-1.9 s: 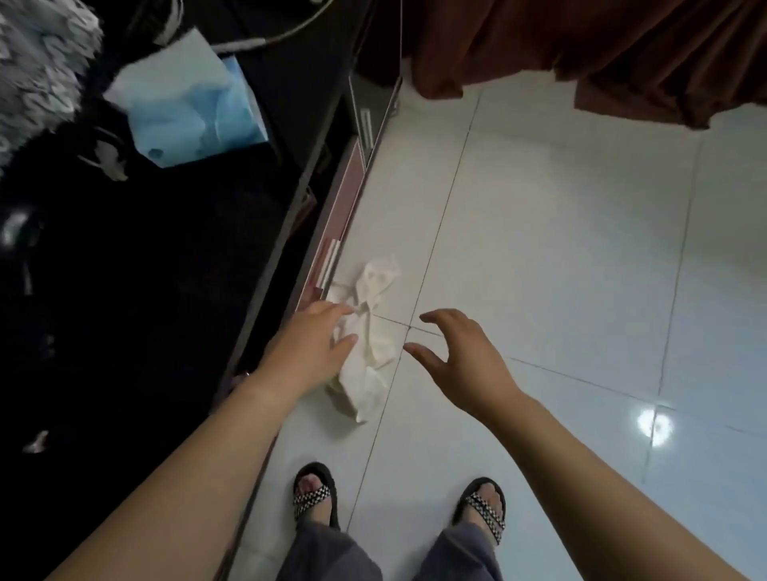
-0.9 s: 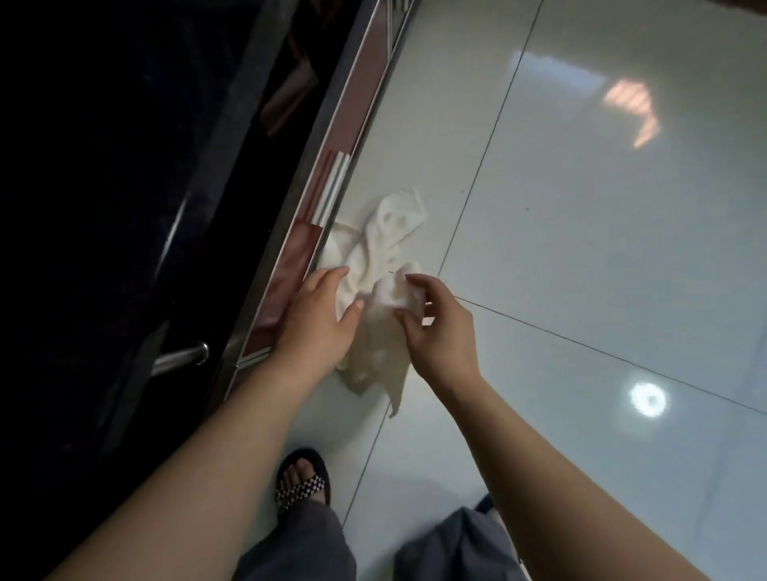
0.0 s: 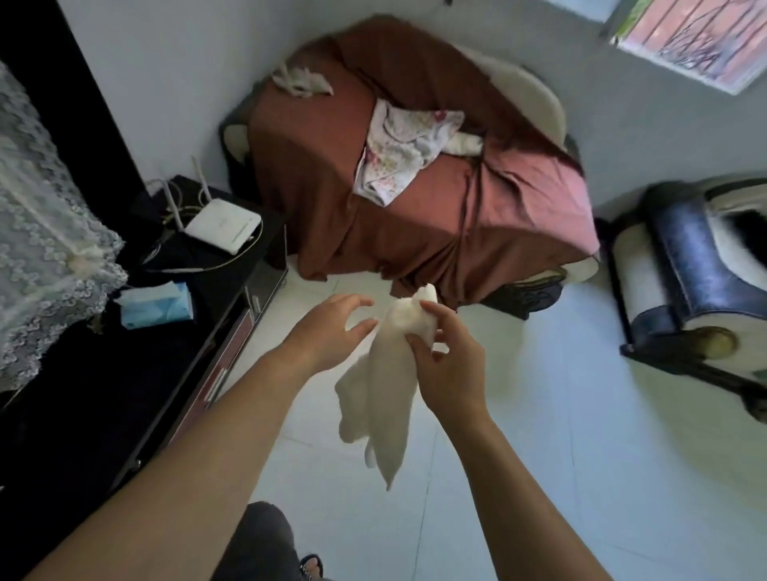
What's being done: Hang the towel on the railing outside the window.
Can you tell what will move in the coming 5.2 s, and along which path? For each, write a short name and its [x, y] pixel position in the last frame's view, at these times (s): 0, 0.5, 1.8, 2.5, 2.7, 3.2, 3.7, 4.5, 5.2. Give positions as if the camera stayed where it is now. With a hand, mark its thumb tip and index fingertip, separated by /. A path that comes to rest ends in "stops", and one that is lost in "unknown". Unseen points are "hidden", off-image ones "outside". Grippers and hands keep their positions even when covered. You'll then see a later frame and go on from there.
white towel: [386, 383] [481, 297] [681, 194] outside outside outside outside outside outside
left hand: [376, 316]/[375, 297] [460, 201]/[464, 181] [718, 136]/[734, 126] [759, 151]/[759, 151] outside outside outside outside outside
right hand: [410, 336]/[415, 305] [524, 225]/[538, 189] [731, 182]/[743, 174] outside outside outside outside outside outside

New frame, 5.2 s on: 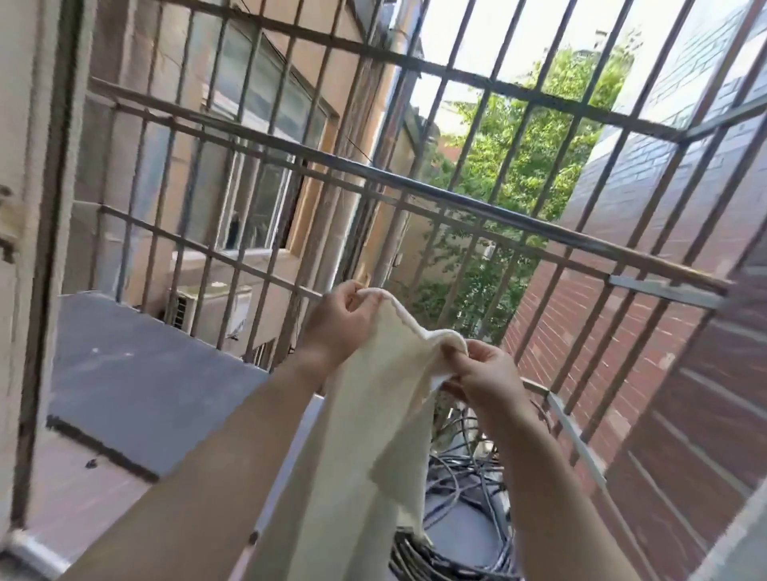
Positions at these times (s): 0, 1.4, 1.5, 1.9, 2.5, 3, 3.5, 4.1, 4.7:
white towel: [360, 437] [486, 235] [486, 226] [475, 219] [507, 218] [447, 249] [455, 257] [461, 252] [455, 255]
left hand: [376, 290]/[375, 303] [514, 154]/[522, 144] [520, 138]/[530, 128] [512, 136]/[518, 128] [500, 179]/[507, 161] [444, 187]/[448, 185] [457, 205]/[462, 193] [475, 193]/[474, 188] [438, 196]/[441, 184]
right hand: [439, 349]/[433, 355] [553, 174]/[566, 173] [534, 172]/[554, 167] [504, 177]/[514, 174] [544, 156]/[552, 155] [498, 192]/[503, 203] [498, 214]/[503, 203] [512, 200]/[519, 197] [484, 208]/[489, 201]

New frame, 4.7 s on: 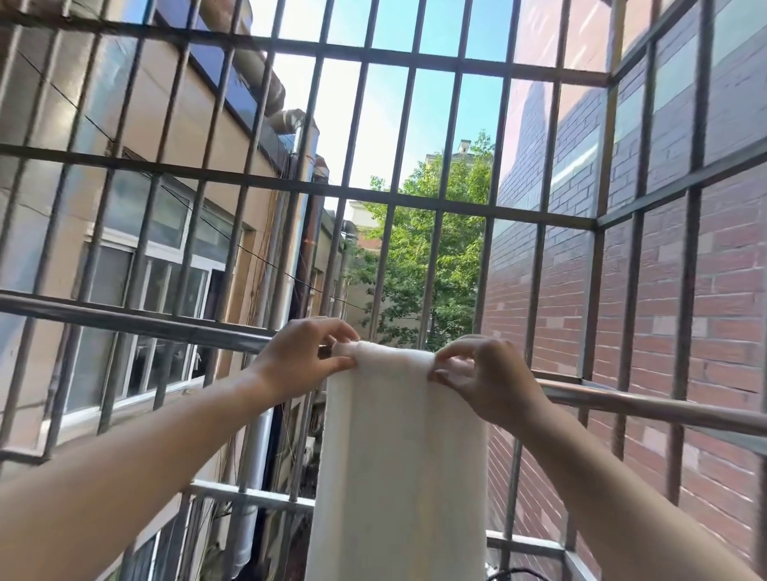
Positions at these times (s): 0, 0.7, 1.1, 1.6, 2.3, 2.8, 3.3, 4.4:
white towel: [401, 461] [378, 454] [376, 465] [374, 441] [367, 476] [366, 474] [377, 486] [366, 506]
left hand: [356, 364]/[357, 344] [356, 334]/[358, 332] [421, 360]/[417, 355] [392, 317]/[391, 315] [367, 364]/[369, 351] [333, 339]/[333, 338] [366, 359]/[365, 351] [369, 390]/[365, 372]
right hand: [427, 375]/[431, 361] [448, 350]/[450, 350] [469, 376]/[481, 368] [455, 338]/[455, 331] [437, 379]/[441, 356] [475, 364]/[476, 357] [451, 374]/[456, 351] [428, 413]/[442, 371]

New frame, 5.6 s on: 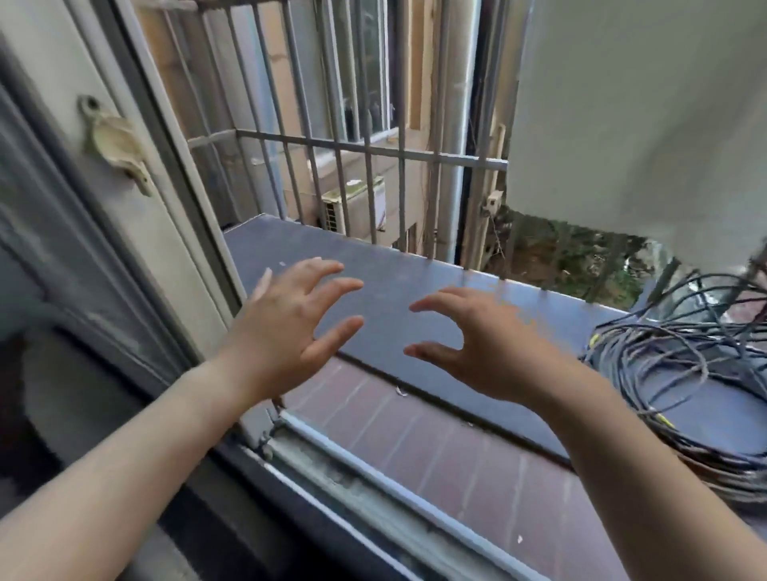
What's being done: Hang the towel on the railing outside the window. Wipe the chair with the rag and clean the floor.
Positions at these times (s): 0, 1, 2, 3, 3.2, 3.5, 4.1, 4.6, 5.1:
right hand: [399, 346]/[402, 302] outside unknown

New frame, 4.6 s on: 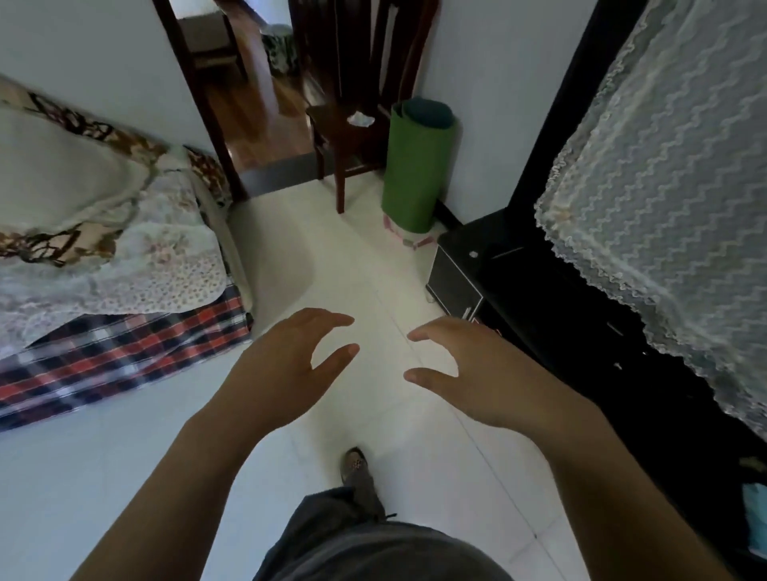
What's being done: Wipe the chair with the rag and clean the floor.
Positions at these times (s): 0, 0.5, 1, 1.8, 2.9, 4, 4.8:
small checked rag: [360, 119] [360, 119] [360, 119] [360, 119] [360, 119] [357, 99] [351, 23]
left hand: [355, 350]/[358, 317] [376, 107]/[382, 112] [329, 34]/[328, 30] outside [351, 19]/[360, 23] [353, 62]/[359, 65] outside
right hand: [404, 368]/[401, 326] [427, 132]/[434, 118] [349, 34]/[343, 24] outside [362, 40]/[369, 43] [357, 95]/[365, 98] [353, 13]/[364, 6]

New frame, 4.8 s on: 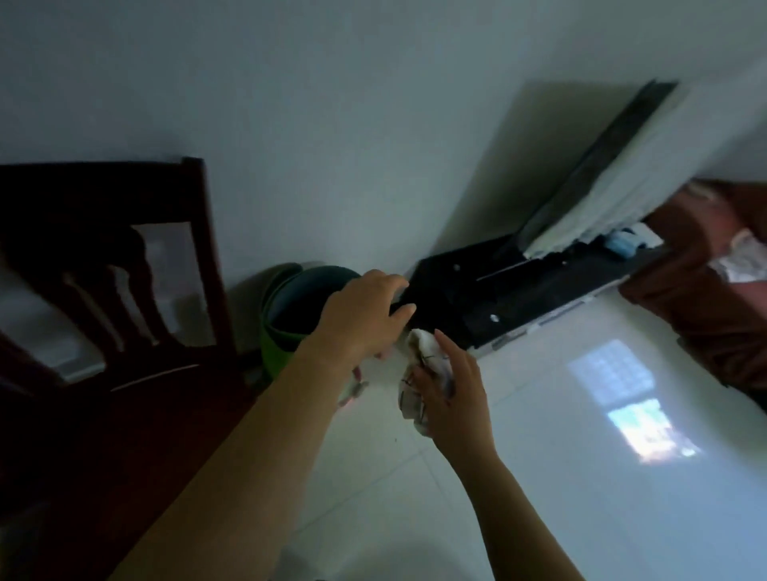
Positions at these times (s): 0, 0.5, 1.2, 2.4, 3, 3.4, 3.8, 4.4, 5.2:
small checked rag: [423, 379] outside outside outside outside outside outside outside outside
left hand: [416, 301]/[407, 278] [725, 443]/[708, 407] outside outside outside outside outside outside outside
right hand: [418, 366]/[431, 330] outside outside outside outside outside outside outside outside

